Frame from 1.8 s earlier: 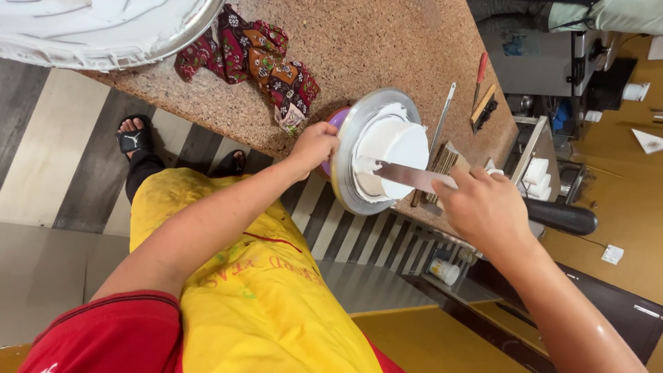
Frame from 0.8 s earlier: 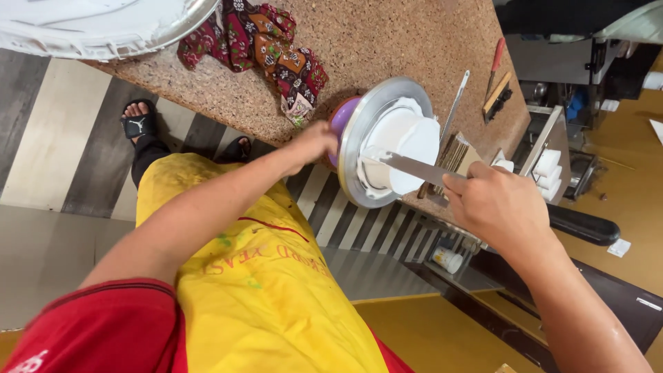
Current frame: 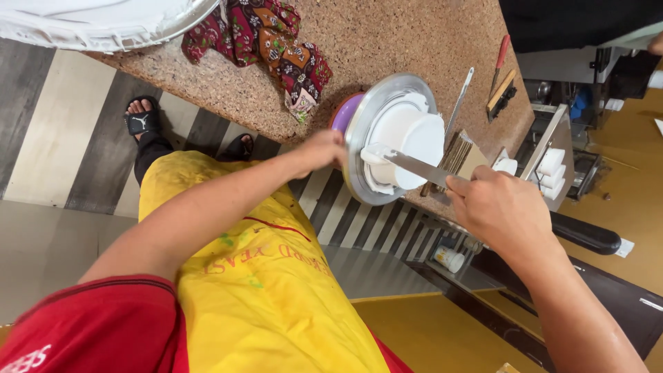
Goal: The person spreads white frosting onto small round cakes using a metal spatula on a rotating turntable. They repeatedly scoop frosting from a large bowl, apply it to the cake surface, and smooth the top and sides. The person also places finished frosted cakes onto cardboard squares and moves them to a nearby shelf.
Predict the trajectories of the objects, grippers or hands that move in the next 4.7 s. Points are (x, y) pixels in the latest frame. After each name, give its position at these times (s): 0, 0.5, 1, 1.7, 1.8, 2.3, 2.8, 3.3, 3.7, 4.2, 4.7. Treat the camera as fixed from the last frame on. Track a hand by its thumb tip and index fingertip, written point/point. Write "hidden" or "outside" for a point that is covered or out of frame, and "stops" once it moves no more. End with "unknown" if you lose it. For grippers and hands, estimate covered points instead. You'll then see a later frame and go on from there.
metal icing spatula with black handle: (461, 186) (300, 97) (231, 83) (378, 236) (379, 233) (368, 249) (204, 70) (290, 146) (383, 204) (388, 189) (392, 192)
round metal cake turntable: (385, 139) (399, 148) (399, 148) (413, 162) (391, 143) (403, 160) (383, 134) (383, 134) (391, 132) (393, 132) (396, 133)
small round white frosted cake: (410, 147) (420, 156) (420, 156) (427, 162) (403, 143) (413, 158) (400, 134) (400, 134) (407, 134) (409, 134) (412, 134)
left hand: (341, 168)/(345, 158) (105, 79)/(86, 45) (102, 69)/(83, 26) (305, 155)/(309, 156) (274, 224)/(274, 218) (317, 112)/(339, 107) (213, 148)/(226, 155) (279, 110)/(284, 106) (329, 137)/(329, 117) (331, 163)/(330, 156) (329, 141)/(327, 140)
right hand: (453, 199)/(452, 186) (330, 150)/(322, 116) (248, 114)/(238, 113) (374, 253)/(386, 237) (374, 249)/(385, 233) (367, 266)/(369, 246) (235, 125)/(225, 85) (300, 191)/(302, 161) (370, 229)/(384, 213) (374, 212)/(388, 193) (374, 218)/(391, 200)

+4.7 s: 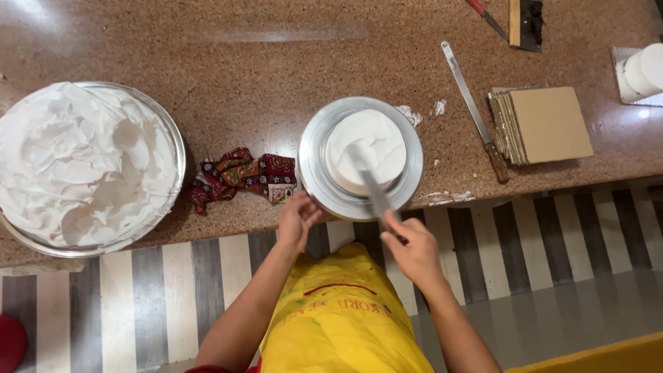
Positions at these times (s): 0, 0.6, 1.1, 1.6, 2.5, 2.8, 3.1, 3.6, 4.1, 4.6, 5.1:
metal icing spatula with black handle: (381, 205) (381, 203) (412, 215) (397, 214) (391, 210) (389, 209) (388, 210) (386, 213) (290, 212) (225, 223) (505, 219)
round metal cake turntable: (360, 160) (358, 159) (358, 160) (365, 162) (365, 162) (367, 161) (368, 162) (371, 159) (347, 174) (347, 174) (380, 160)
small round white frosted cake: (366, 151) (364, 152) (363, 153) (370, 154) (369, 155) (371, 153) (373, 155) (376, 152) (355, 165) (355, 165) (385, 154)
left hand: (318, 203)/(318, 203) (318, 197)/(323, 196) (310, 198)/(316, 201) (348, 264)/(353, 265) (332, 251)/(335, 252) (326, 236)/(330, 247) (297, 208)/(305, 211) (344, 250)/(353, 251) (307, 219)/(308, 204) (259, 258)/(266, 245) (312, 166)/(319, 176)
right hand: (383, 235)/(385, 212) (384, 231)/(384, 207) (412, 239)/(416, 222) (399, 239)/(400, 221) (394, 233)/(393, 216) (391, 232)/(391, 215) (391, 233)/(390, 216) (392, 238)/(389, 222) (315, 241)/(307, 219) (251, 237)/(238, 224) (504, 231)/(515, 213)

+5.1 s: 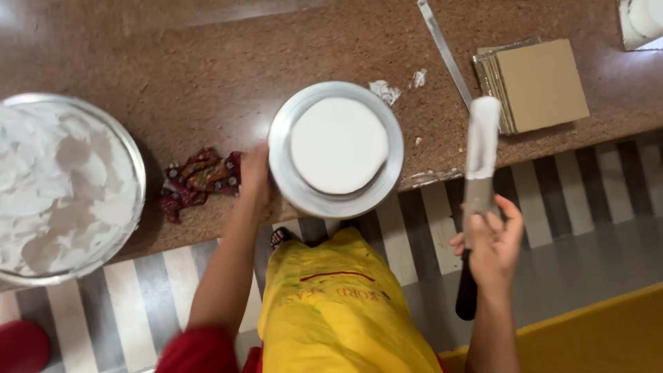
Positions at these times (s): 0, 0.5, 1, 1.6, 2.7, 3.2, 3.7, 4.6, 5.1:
metal icing spatula with black handle: (478, 202) (506, 205) (447, 178) (444, 174) (333, 204) (181, 215) (447, 204) (469, 183) (457, 175)
round metal cake turntable: (336, 150) (379, 126) (384, 110) (384, 107) (319, 142) (309, 144) (316, 143) (395, 113) (393, 111)
small round white frosted cake: (339, 145) (382, 125) (385, 114) (386, 115) (326, 135) (318, 135) (319, 136) (394, 116) (392, 118)
left hand: (278, 152)/(287, 161) (413, 263)/(416, 257) (426, 215)/(423, 169) (425, 208)/(422, 167) (265, 187)/(282, 193) (204, 260)/(217, 261) (259, 122)/(270, 124) (442, 228)/(436, 174) (429, 219)/(430, 170)
right hand: (475, 216)/(489, 194) (491, 217)/(494, 187) (436, 185)/(435, 161) (433, 180)/(431, 157) (348, 212)/(352, 211) (193, 226)/(204, 224) (447, 228)/(444, 212) (457, 194)/(459, 166) (445, 184)/(446, 157)

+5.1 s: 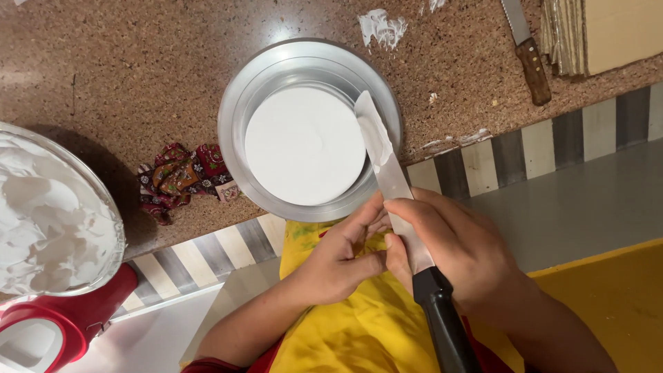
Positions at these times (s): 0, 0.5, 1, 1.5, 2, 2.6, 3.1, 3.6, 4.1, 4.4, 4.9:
metal icing spatula with black handle: (410, 230) (410, 223) (502, 202) (283, 190) (158, 209) (504, 233) (423, 286) (387, 246) (385, 231) stops
round metal cake turntable: (309, 131) (309, 126) (284, 134) (243, 128) (262, 136) (264, 126) (269, 156) (285, 133) (286, 125) stops
small round white frosted cake: (305, 145) (305, 143) (279, 144) (249, 121) (269, 125) (261, 123) (262, 162) (279, 145) (280, 140) stops
left hand: (384, 263)/(396, 186) (384, 259)/(393, 182) (208, 157)/(206, 136) (237, 198)/(221, 174) (209, 232)/(217, 216) (259, 220)/(263, 216) (371, 285)/(380, 249) (371, 269)/(368, 190) (372, 256)/(377, 182) (377, 256)/(379, 183) (374, 260)/(377, 190)
right hand: (393, 240)/(396, 201) (390, 230)/(394, 195) (487, 254)/(497, 176) (300, 214)/(307, 209) (169, 217)/(178, 212) (527, 275)/(517, 222) (401, 295)/(418, 246) (368, 259)/(371, 212) (365, 242)/(369, 196) (366, 238)/(372, 193) (365, 242)/(369, 200)

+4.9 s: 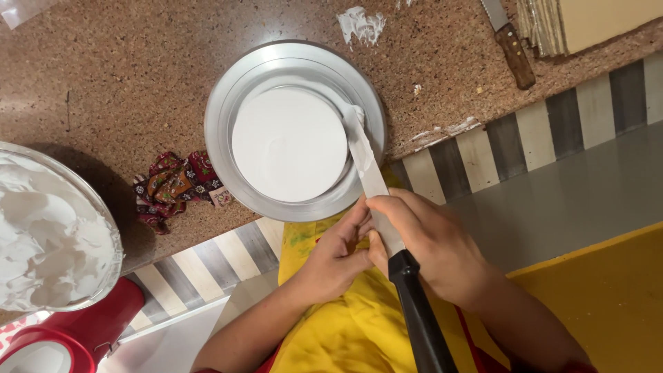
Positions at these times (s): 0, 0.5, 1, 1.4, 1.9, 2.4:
metal icing spatula with black handle: (388, 228) (562, 158) (173, 223) (187, 241) (392, 224) (405, 215)
small round white frosted cake: (289, 144) (283, 131) (288, 133) (288, 133) (295, 124) (298, 117)
left hand: (381, 256)/(379, 190) (209, 172)/(200, 153) (228, 239)/(223, 211) (232, 234)/(238, 216) (267, 177)/(277, 165) (243, 157)/(258, 150)
right hand: (371, 238)/(372, 198) (537, 226)/(543, 187) (191, 234)/(203, 231) (200, 248)/(205, 239) (397, 238)/(405, 215) (406, 233)/(411, 203)

